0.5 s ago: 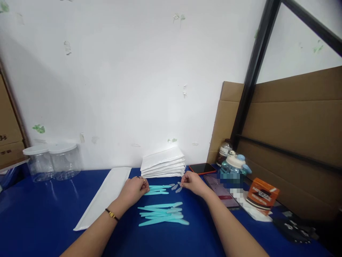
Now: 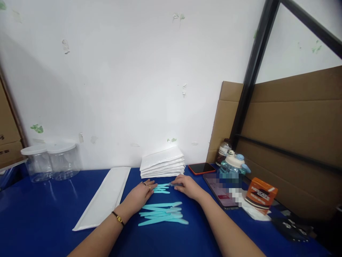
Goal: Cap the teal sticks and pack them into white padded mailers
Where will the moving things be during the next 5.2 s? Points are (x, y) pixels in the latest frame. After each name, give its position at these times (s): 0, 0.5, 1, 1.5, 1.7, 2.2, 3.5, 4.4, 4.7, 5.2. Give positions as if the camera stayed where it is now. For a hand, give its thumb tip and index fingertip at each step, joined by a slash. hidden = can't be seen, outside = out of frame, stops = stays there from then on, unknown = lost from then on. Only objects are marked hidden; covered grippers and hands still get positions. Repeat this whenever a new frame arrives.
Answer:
teal stick: (160, 206) (161, 203) (157, 186) hidden hidden hidden hidden hidden hidden hidden
teal stick: (157, 209) (157, 209) (157, 209) (159, 204) (161, 195) hidden hidden hidden hidden hidden
teal stick: (156, 213) (156, 213) (156, 213) (156, 213) (156, 213) (151, 219) hidden hidden hidden hidden
teal stick: (161, 216) (161, 216) (161, 216) hidden hidden hidden (160, 204) hidden hidden hidden
teal stick: (156, 221) (156, 221) (156, 221) (156, 221) (156, 221) (156, 221) (156, 221) (162, 209) (155, 192) hidden
clear plastic cap: (177, 203) (176, 204) (178, 187) hidden hidden hidden hidden hidden hidden hidden
clear plastic cap: hidden hidden hidden (173, 204) (175, 195) hidden hidden hidden hidden hidden
clear plastic cap: (177, 209) (177, 209) (177, 209) (177, 209) (177, 209) (166, 208) hidden hidden hidden hidden
clear plastic cap: hidden hidden hidden (179, 223) (179, 223) (179, 223) (179, 223) (173, 207) (180, 190) hidden
clear plastic cap: (184, 222) (184, 222) (184, 222) (184, 222) (184, 222) (184, 222) (184, 222) (184, 222) (184, 222) (178, 216)
left hand: (153, 191)/(159, 186) (156, 204)/(155, 202) (147, 190)/(148, 188) (155, 204)/(152, 205) (152, 195)/(150, 198) (157, 207)/(154, 202) (156, 203)/(153, 204) (159, 208)/(157, 210) (151, 191)/(149, 193) (160, 216)/(159, 215)
right hand: (175, 188)/(171, 184) (176, 208)/(176, 203) (179, 190)/(179, 187) (173, 207)/(174, 205) (175, 197)/(177, 196) (171, 210)/(168, 202) (172, 208)/(174, 206) (172, 211)/(174, 207) (179, 191)/(183, 190) (177, 223)/(177, 217)

